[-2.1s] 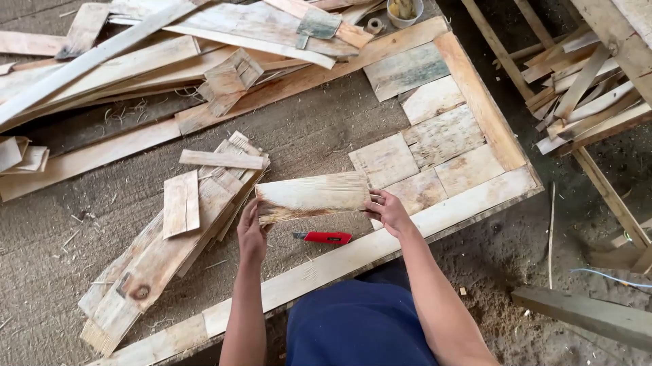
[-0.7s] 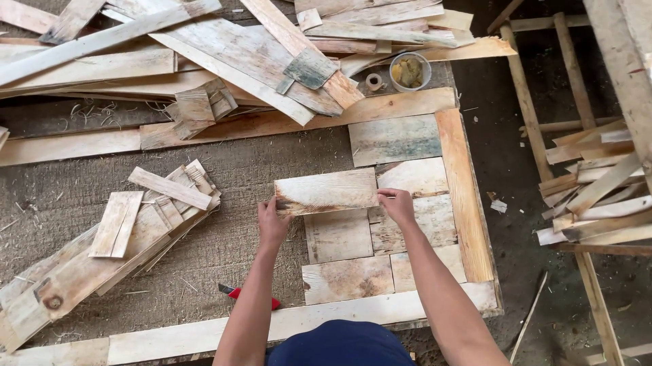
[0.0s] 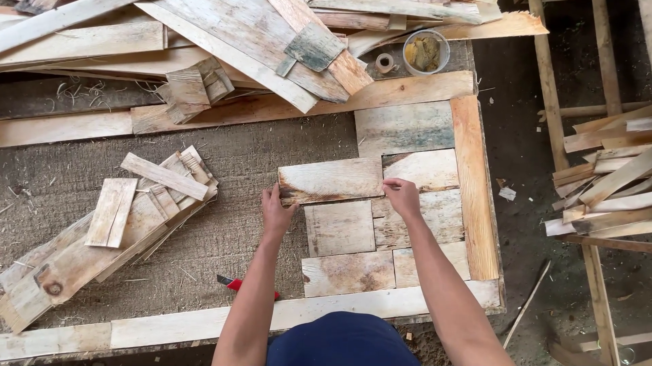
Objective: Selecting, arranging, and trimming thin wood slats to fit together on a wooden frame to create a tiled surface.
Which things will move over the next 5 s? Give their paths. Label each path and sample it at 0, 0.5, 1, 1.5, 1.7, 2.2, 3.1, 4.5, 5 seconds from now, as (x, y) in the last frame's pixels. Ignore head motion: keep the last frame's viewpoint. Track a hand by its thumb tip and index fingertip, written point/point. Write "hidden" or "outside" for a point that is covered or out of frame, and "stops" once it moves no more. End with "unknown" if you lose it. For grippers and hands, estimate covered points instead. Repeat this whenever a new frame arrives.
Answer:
left hand: (299, 208)/(278, 186) (298, 209)/(280, 186) (297, 209)/(281, 187) (296, 209)/(280, 186) (297, 210)/(277, 185) (307, 230)/(303, 224) (307, 235)/(307, 225) (295, 224)/(278, 207) (294, 222)/(282, 203)
right hand: (383, 189)/(383, 181) (383, 191)/(383, 183) (382, 192)/(383, 184) (376, 191)/(379, 175) (376, 192)/(379, 174) (375, 220)/(374, 216) (375, 231)/(374, 225) (380, 213)/(387, 199) (374, 205)/(382, 184)

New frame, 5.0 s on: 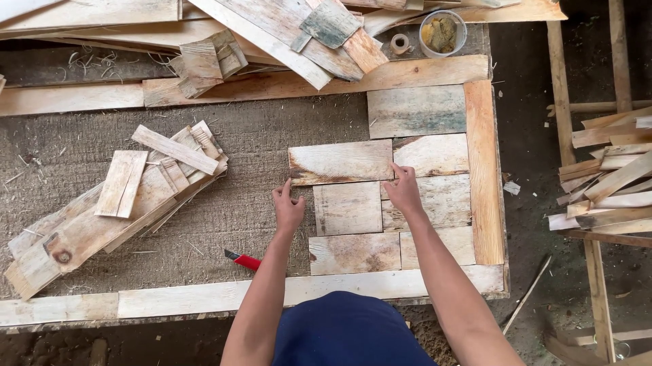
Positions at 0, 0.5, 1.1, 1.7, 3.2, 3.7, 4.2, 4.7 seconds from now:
red utility knife: (247, 261) (247, 261) (247, 261) (247, 261) (266, 258) (234, 247) (219, 253) (199, 178)
left hand: (302, 199)/(290, 181) (300, 200)/(290, 181) (301, 201)/(289, 180) (301, 200)/(288, 183) (273, 267)/(265, 250) (168, 235)/(150, 215) (130, 218)/(120, 198) (97, 221)/(98, 218)
right hand: (383, 185)/(391, 164) (383, 184)/(391, 165) (383, 186)/(390, 165) (381, 189)/(391, 172) (282, 285)/(286, 265) (236, 252)/(246, 260) (215, 267)/(229, 246) (192, 185)/(211, 176)

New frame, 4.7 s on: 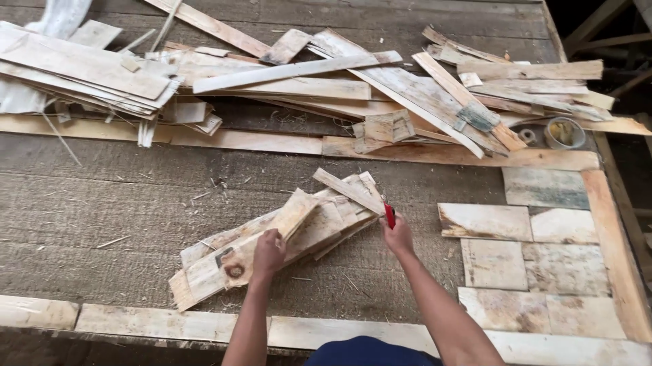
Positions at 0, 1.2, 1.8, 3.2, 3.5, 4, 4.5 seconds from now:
red utility knife: (389, 215) (348, 244) (349, 248) (384, 207) (380, 215) (359, 214) (351, 191)
short cracked wood slat: (292, 215) (300, 218) (307, 218) (390, 120) stops
narrow wood strip: (349, 191) (319, 214) (313, 216) (375, 113) stops
bunch of long wood slats: (273, 242) (273, 242) (273, 242) (274, 216) (266, 206) (268, 210) (268, 198)
left hand: (283, 242)/(282, 240) (300, 246)/(289, 235) (315, 238)/(316, 234) (287, 227)/(294, 208) (274, 204)/(276, 197) (278, 206)/(277, 203) (310, 215)/(291, 186)
right hand: (377, 220)/(386, 216) (333, 249)/(339, 253) (330, 257)/(338, 257) (370, 213)/(373, 215) (366, 223)/(369, 224) (345, 218)/(351, 223) (338, 199)/(343, 197)

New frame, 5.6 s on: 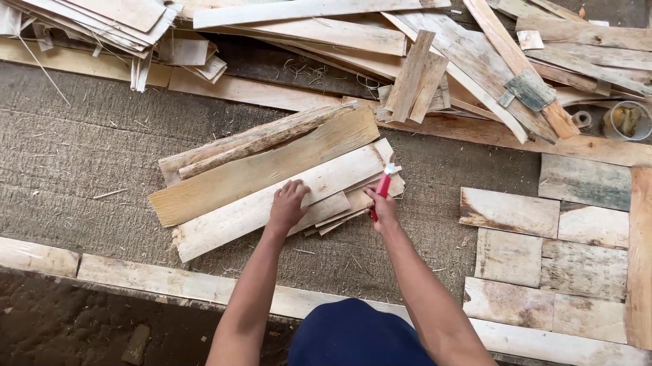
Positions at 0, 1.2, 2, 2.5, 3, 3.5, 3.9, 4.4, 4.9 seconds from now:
red utility knife: (383, 187) (376, 204) (388, 204) (394, 204) (431, 233) (428, 261) (434, 260) (449, 230) (434, 208)
long wide pale slat: (284, 200) (264, 167) stops
short slat with ragged brown end: hidden (305, 194) (252, 136) (277, 142) (359, 224) (367, 248) (374, 253) (384, 255) (382, 209)
left hand: (308, 209)/(308, 192) (317, 217)/(311, 179) (270, 171)/(243, 154) (272, 177)/(245, 148) (336, 246)/(305, 203) (334, 240)/(328, 231) (317, 208)/(320, 197) (376, 142)/(375, 136) (415, 111)/(399, 91)
right hand: (366, 191)/(367, 189) (361, 206)/(363, 205) (372, 203)/(375, 206) (378, 209)/(379, 209) (408, 235)/(410, 235) (409, 266)/(414, 266) (416, 267)/(420, 267) (433, 243)/(435, 244) (420, 214)/(419, 215)

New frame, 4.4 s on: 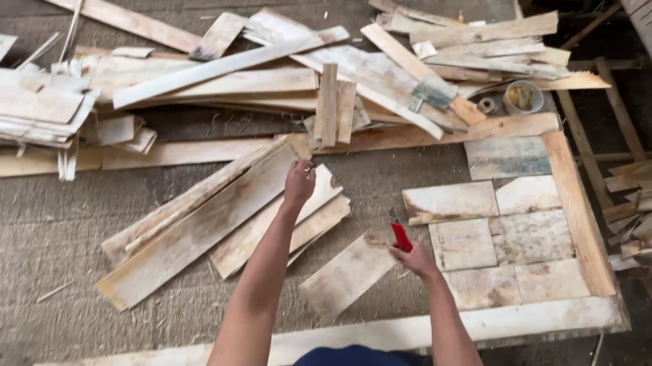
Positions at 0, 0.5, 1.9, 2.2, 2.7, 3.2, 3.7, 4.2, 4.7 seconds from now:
red utility knife: (400, 235) (384, 217) (405, 260) (412, 257) (391, 260) (401, 270) stops
narrow wood strip: (327, 105) (329, 95) (352, 263) (355, 264) (367, 261) (374, 253) (378, 261) stops
short slat with ragged brown end: (349, 276) (338, 231) (353, 277) (356, 277) (350, 280) stops
left hand: (313, 170)/(311, 165) (343, 134)/(323, 119) (363, 298)/(357, 290) (368, 298)/(361, 288) (378, 295)/(369, 283) (388, 290)/(365, 265) (386, 286)/(373, 257) (388, 288)/(377, 257) (390, 287)/(378, 257)
right hand: (389, 251)/(392, 252) (372, 227)/(373, 228) (396, 275)/(398, 273) (401, 271)/(402, 267) (379, 280)/(382, 272) (387, 292)/(390, 284) (393, 293)/(398, 287) stops

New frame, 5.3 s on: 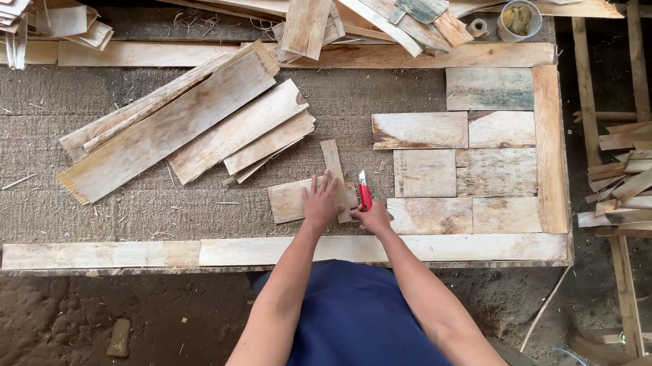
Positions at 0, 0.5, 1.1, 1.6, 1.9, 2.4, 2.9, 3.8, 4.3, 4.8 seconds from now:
red utility knife: (365, 194) (364, 193) (368, 189) (363, 184) (367, 187) (352, 183) (348, 184) (360, 202) (350, 184) (349, 182)
right hand: (351, 213)/(357, 210) (349, 214)/(357, 210) (356, 199)/(370, 195) (359, 193)/(361, 195) (365, 194)/(365, 202) (353, 195)/(356, 195) (346, 197)/(350, 200) (359, 217)/(363, 216) (345, 194)/(353, 197) (344, 191)/(351, 195)

